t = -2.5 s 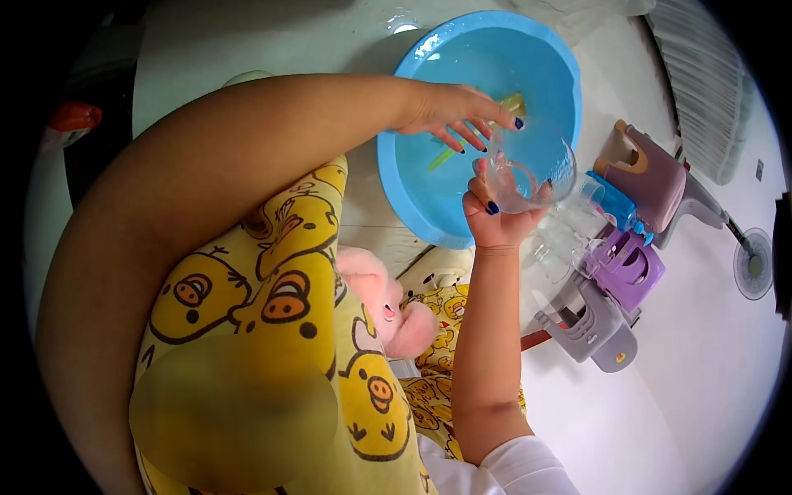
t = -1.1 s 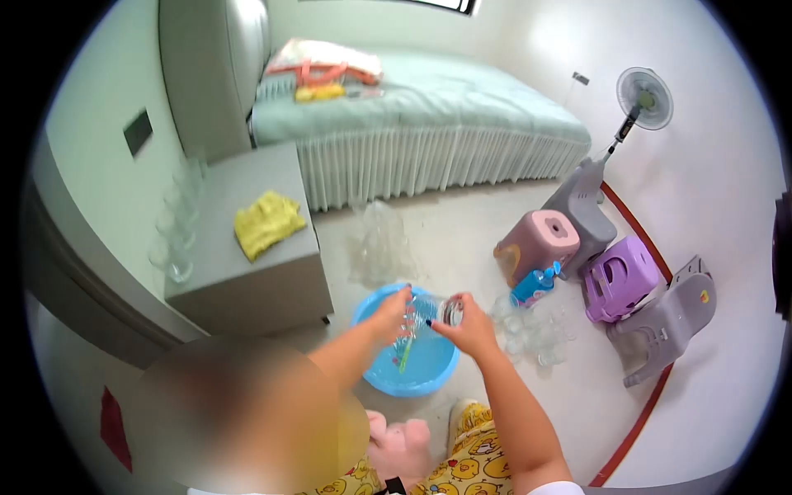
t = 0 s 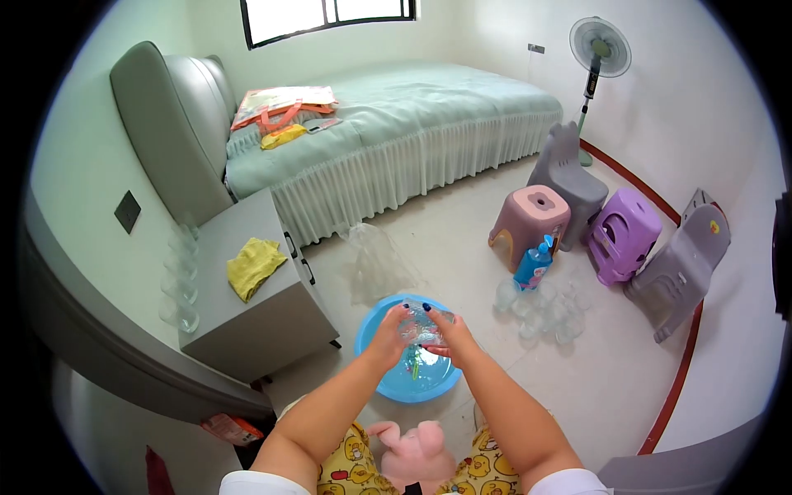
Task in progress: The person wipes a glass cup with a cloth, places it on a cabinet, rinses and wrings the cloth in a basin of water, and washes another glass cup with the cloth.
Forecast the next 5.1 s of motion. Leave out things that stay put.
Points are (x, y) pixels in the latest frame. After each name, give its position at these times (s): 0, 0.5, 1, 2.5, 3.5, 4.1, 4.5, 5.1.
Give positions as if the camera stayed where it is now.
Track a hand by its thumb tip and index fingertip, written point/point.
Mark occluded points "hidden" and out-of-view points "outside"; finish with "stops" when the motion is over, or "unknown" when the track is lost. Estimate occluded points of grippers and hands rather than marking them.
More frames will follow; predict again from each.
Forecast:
clear glass cup: (421, 325) (421, 309) (425, 311) (421, 311) (415, 310) (429, 314) (410, 312) (403, 318)
left hand: (404, 309)/(410, 308) (388, 304)/(404, 313) (399, 309)/(408, 318) (391, 297)/(397, 311) (385, 305)/(392, 318) (400, 353)/(398, 337) (381, 332)/(381, 320) (263, 292)/(249, 276)
right hand: (429, 311)/(436, 315) (420, 323)/(439, 294) (422, 322)/(446, 300) (435, 309)/(428, 304) (411, 326)/(432, 302) (425, 316)/(448, 305) (404, 320)/(428, 305) (401, 326)/(421, 307)

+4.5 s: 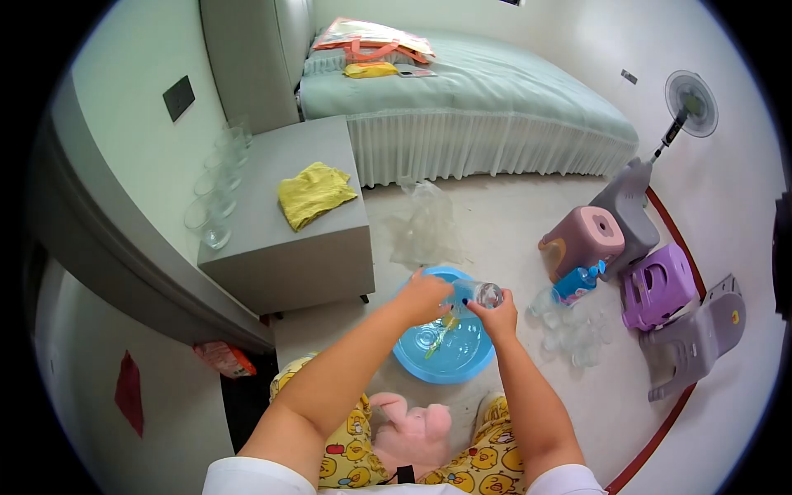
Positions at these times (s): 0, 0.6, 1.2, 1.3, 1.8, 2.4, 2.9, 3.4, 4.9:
clear glass cup: (475, 295) (464, 298) (465, 304) (467, 305) (479, 314) (477, 315) (479, 312) (505, 308) (508, 308)
yellow-green cloth: (314, 193) (314, 193) (328, 209) (336, 213) (425, 268) (292, 266) (289, 259) (454, 274) (503, 289)
left hand: (445, 309)/(447, 296) (320, 226)/(308, 203) (342, 235)/(339, 220) (354, 238)/(350, 220) (402, 241)/(409, 244) (257, 215)/(249, 213) (317, 232)/(314, 223) (431, 245)/(442, 243) (497, 281)/(510, 277)
right hand: (469, 302)/(493, 293) (461, 306)/(484, 292) (461, 310)/(486, 296) (463, 311)/(488, 297) (476, 322)/(498, 305) (474, 323)/(498, 306) (474, 323)/(499, 302) (518, 312)/(528, 303) (494, 327)/(517, 290)

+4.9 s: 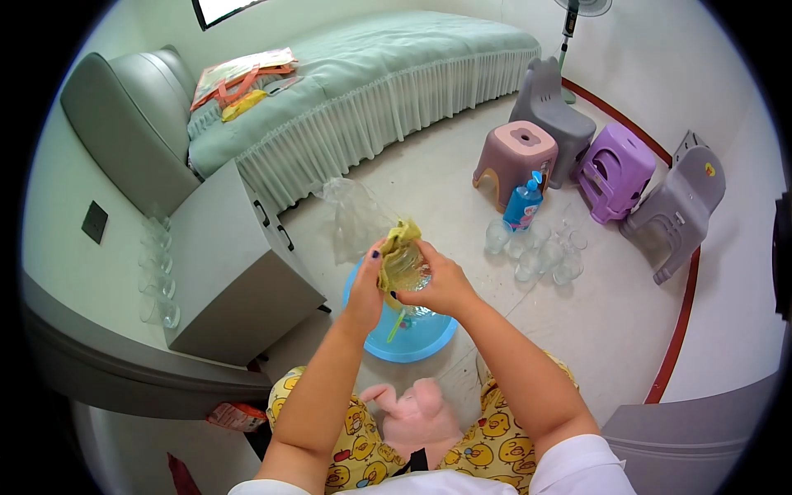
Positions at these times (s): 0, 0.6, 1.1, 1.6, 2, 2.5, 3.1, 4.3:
clear glass cup: (407, 269) (407, 277) (414, 274) (422, 270) (365, 244) (359, 240) (370, 242) (429, 255)
yellow-green cloth: (397, 252) (411, 250) (404, 268) (399, 278) (373, 266) (398, 267) (408, 262) (426, 264)
left hand: (374, 250)/(395, 238) (393, 258)/(359, 215) (408, 281)/(401, 255) (392, 267)/(402, 257) (322, 245)/(356, 232) (324, 246)/(357, 230) (332, 247)/(364, 233) (401, 259)/(408, 249)
right hand: (401, 294)/(415, 246) (399, 294)/(415, 261) (404, 310)/(414, 268) (415, 276)/(433, 238) (446, 251)/(437, 268) (439, 248)/(426, 250) (459, 249)/(427, 237) (467, 247)/(447, 243)

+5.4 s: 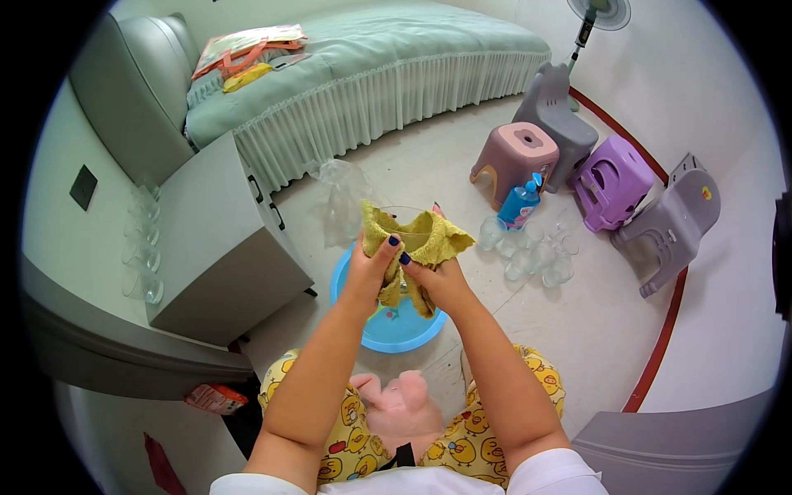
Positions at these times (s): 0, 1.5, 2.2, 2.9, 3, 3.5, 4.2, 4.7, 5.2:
clear glass cup: (406, 243) (415, 244) (402, 255) (412, 233) (409, 233) (415, 248) (406, 254) (414, 243) (401, 259)
yellow-green cloth: (413, 245) (409, 254) (397, 257) (407, 240) (404, 241) (401, 258) (397, 257) (404, 254) (386, 263)
left hand: (395, 235)/(394, 224) (398, 248)/(391, 227) (368, 232)/(397, 229) (413, 240)/(399, 220) (409, 242)/(397, 224) (371, 233)/(396, 228) (383, 239)/(391, 226) (381, 240)/(385, 224) (359, 231)/(384, 229)
right hand: (402, 261)/(436, 214) (454, 237)/(435, 218) (413, 260)/(417, 212) (402, 260)/(452, 213) (403, 260)/(455, 215) (410, 252)/(443, 216) (432, 238)/(429, 213) (406, 259)/(443, 226) (410, 260)/(409, 233)

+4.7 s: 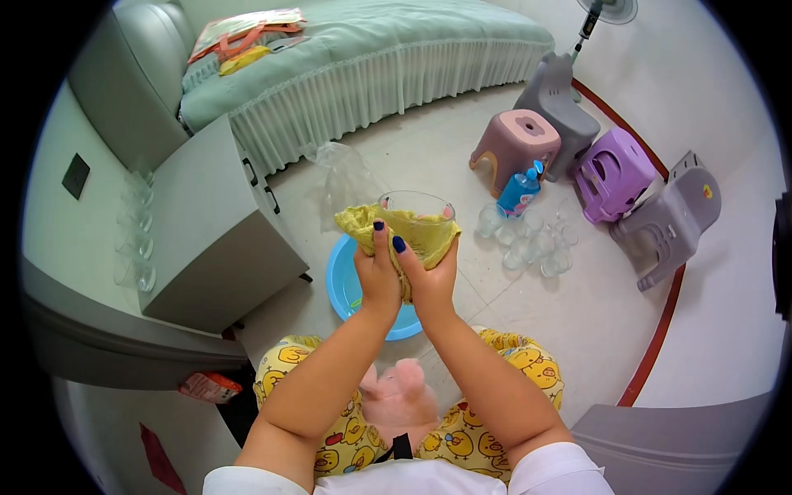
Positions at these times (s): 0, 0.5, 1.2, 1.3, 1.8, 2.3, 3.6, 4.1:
clear glass cup: (415, 226) (400, 244) (413, 231) (414, 227) (419, 234) (409, 231) (411, 244) (410, 265)
yellow-green cloth: (403, 238) (384, 248) (401, 233) (401, 234) (407, 240) (405, 247) (382, 258) (385, 259)
left hand: (380, 223)/(384, 207) (357, 213)/(382, 211) (390, 225)/(386, 201) (370, 215)/(387, 196) (382, 217)/(394, 213) (374, 219)/(404, 216) (366, 219)/(387, 217) (378, 227)/(402, 228)
right hand: (406, 243)/(444, 210) (410, 244)/(409, 217) (421, 245)/(455, 204) (412, 247)/(448, 201) (415, 235)/(456, 201) (397, 256)/(449, 202) (404, 284)/(428, 211) (395, 294)/(434, 224)

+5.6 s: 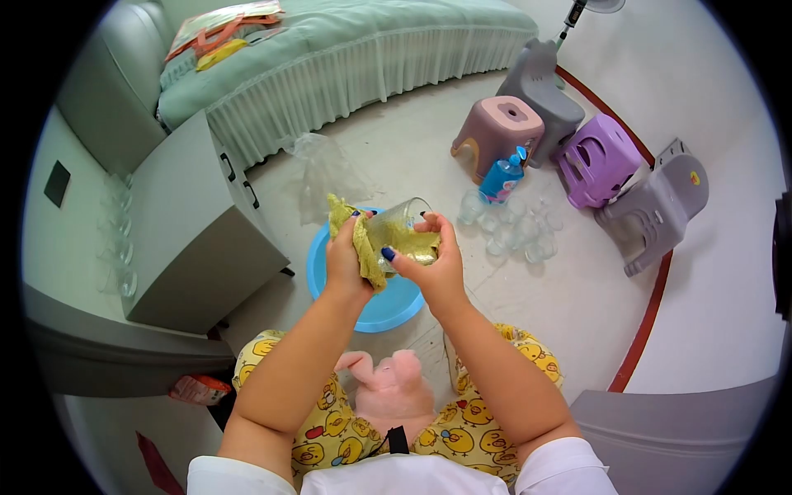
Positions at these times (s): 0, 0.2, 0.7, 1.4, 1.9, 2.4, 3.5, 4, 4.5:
clear glass cup: (403, 233) (395, 238) (400, 239) (389, 241) (383, 247) (392, 268) (367, 243) (361, 232) (371, 228)
yellow-green cloth: (372, 245) (370, 252) (364, 253) (350, 240) (357, 248) (366, 255) (373, 259) (371, 255) (367, 237)
left hand: (354, 215)/(369, 213) (345, 213)/(361, 211) (348, 214)/(351, 205) (324, 209)/(334, 204) (358, 218)/(373, 212) (371, 243)/(389, 232) (309, 210)/(373, 205) (309, 202)/(364, 201) (343, 205)/(366, 202)
right hand: (392, 254)/(425, 217) (412, 242)/(398, 237) (436, 239)/(381, 235) (380, 266)/(415, 208) (373, 282)/(402, 200) (391, 303)/(392, 208) (409, 236)/(413, 205) (413, 220)/(418, 232) (370, 254)/(413, 193)

